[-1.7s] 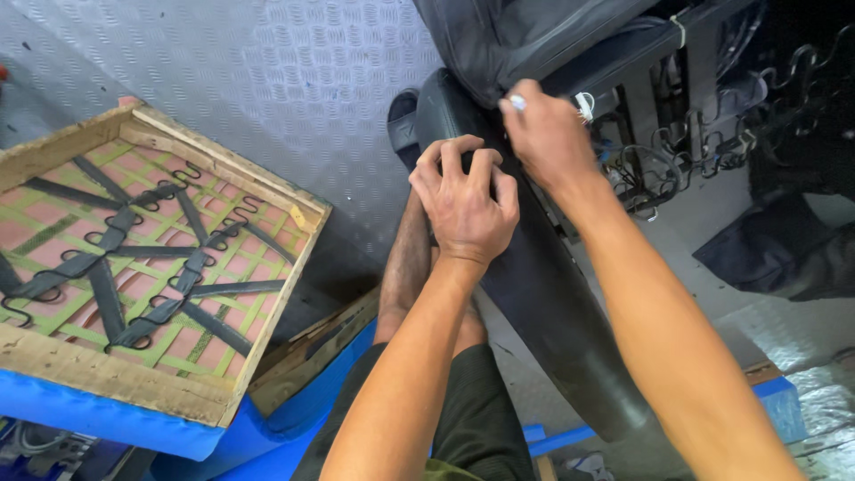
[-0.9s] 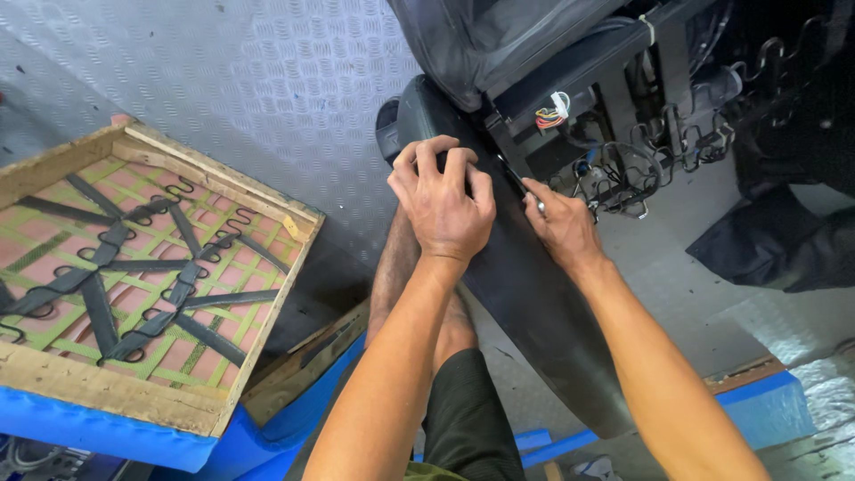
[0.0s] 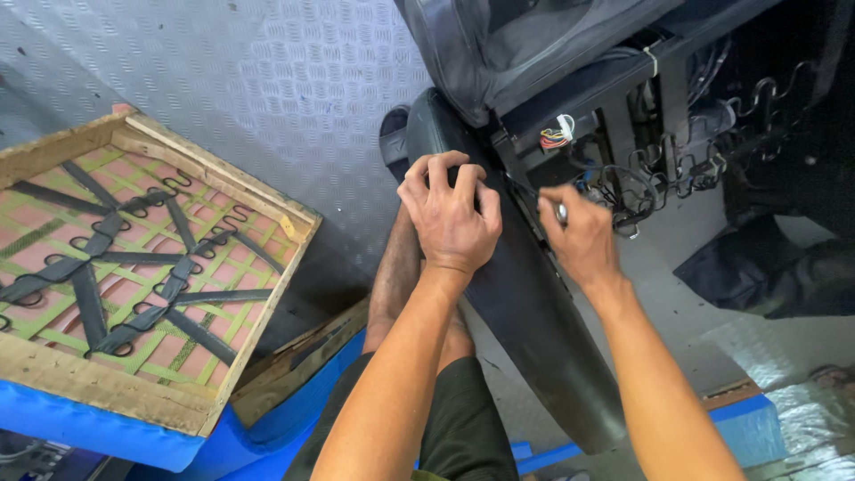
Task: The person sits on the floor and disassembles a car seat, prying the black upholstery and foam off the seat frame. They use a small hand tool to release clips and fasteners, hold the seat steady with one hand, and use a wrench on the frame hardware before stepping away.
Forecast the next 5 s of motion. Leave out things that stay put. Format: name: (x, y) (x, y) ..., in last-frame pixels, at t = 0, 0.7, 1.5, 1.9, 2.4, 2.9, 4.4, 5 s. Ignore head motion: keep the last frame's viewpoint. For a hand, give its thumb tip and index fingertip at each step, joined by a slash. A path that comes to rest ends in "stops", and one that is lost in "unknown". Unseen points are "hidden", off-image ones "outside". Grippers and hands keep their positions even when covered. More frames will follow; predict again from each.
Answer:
small silver wrench: (556, 211) (522, 199) (531, 203) (525, 203) (480, 135) (528, 203) (523, 203) (536, 181)
right hand: (541, 201)/(546, 191) (521, 207)/(523, 193) (540, 217)/(543, 207) (530, 218)/(530, 199) (479, 133)/(492, 137) (538, 220)/(542, 207) (525, 214)/(530, 204) (522, 172)/(530, 170)

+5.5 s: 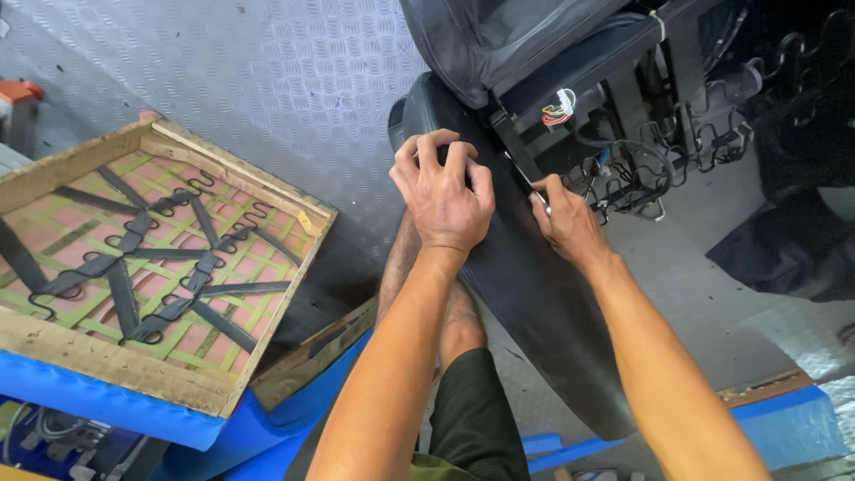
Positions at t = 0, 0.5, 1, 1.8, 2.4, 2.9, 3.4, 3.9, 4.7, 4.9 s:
small silver wrench: (529, 183) (501, 122) (534, 186) (486, 116) (533, 183) (500, 141) (534, 177) (529, 185) (510, 171) (475, 162)
right hand: (532, 198)/(538, 186) (492, 122)/(506, 118) (536, 192)/(542, 183) (483, 120)/(499, 110) (537, 195)/(544, 184) (495, 139)/(509, 131) (541, 183)/(545, 176) (533, 206)/(531, 180) (510, 177)/(511, 185) (480, 149)/(489, 164)

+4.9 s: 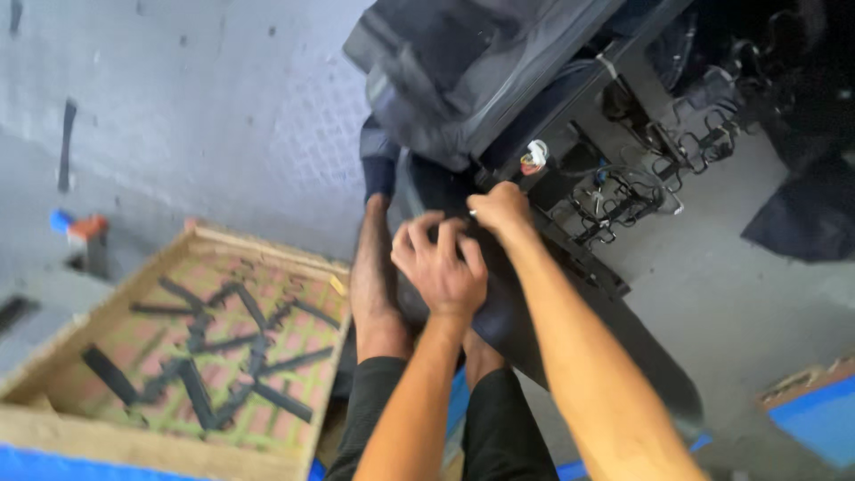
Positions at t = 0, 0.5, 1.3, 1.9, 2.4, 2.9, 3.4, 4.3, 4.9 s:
small silver wrench: (474, 211) (468, 189) hidden hidden hidden hidden (453, 178) (537, 243) (532, 223)
left hand: (465, 238)/(463, 229) (405, 190)/(412, 197) (485, 202)/(484, 199) (503, 218)/(501, 211) (536, 246)/(524, 233) (546, 234)/(528, 224) (440, 175)/(433, 148) (533, 252)/(543, 244) (530, 222)/(535, 219)
right hand: (475, 200)/(488, 209) (438, 210)/(467, 204) (602, 337)/(609, 340) (598, 329)/(601, 332) (603, 328)/(602, 331) (603, 334)/(607, 338) (610, 339)/(614, 342) (604, 329)/(604, 337) (603, 328)/(607, 333)

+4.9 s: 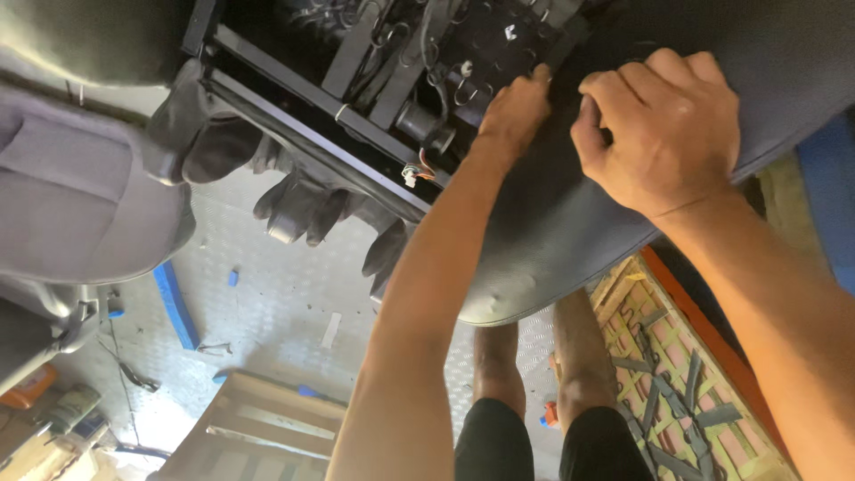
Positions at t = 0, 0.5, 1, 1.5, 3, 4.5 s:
small silver wrench: (545, 83) (535, 114) (528, 126) (504, 159) (524, 128) (454, 223)
left hand: (541, 90)/(542, 77) (543, 104)/(555, 80) (533, 117)/(539, 112) (514, 165)/(516, 140) (550, 106)/(557, 90) (442, 240)/(435, 236)

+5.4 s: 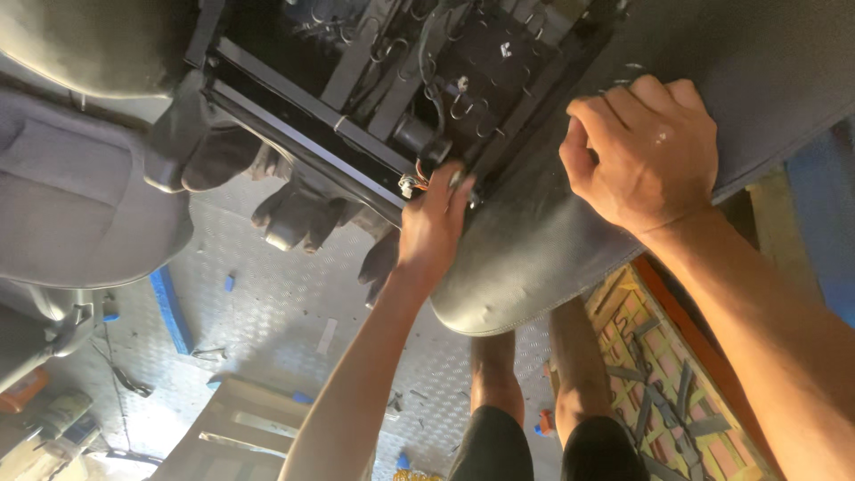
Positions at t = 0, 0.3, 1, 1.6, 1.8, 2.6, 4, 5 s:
small silver wrench: (461, 184) (518, 109) (511, 153) (506, 165) (508, 178) (437, 248) hidden (537, 119)
left hand: (467, 189)/(456, 167) (525, 116)/(512, 105) (533, 138)/(533, 123) (532, 154)/(529, 142) (507, 192)/(505, 176) (429, 259)/(437, 244) (542, 113)/(547, 99) (555, 105)/(551, 100)

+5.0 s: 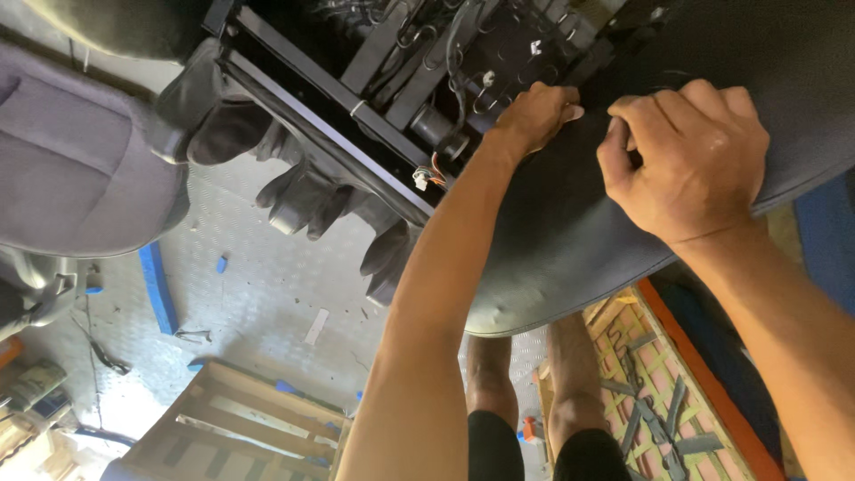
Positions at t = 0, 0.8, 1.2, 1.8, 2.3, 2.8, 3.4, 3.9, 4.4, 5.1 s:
small silver wrench: (558, 123) (547, 134) (554, 141) (490, 202) (449, 242) (444, 254) hidden hidden hidden hidden
left hand: (579, 110)/(574, 105) (584, 105)/(578, 106) (566, 134)/(564, 127) (519, 195)/(518, 185) (434, 254)/(445, 247) (440, 274)/(439, 256) (532, 140)/(532, 136) (570, 134)/(575, 129) (560, 128)/(567, 123) (564, 116)/(568, 104)

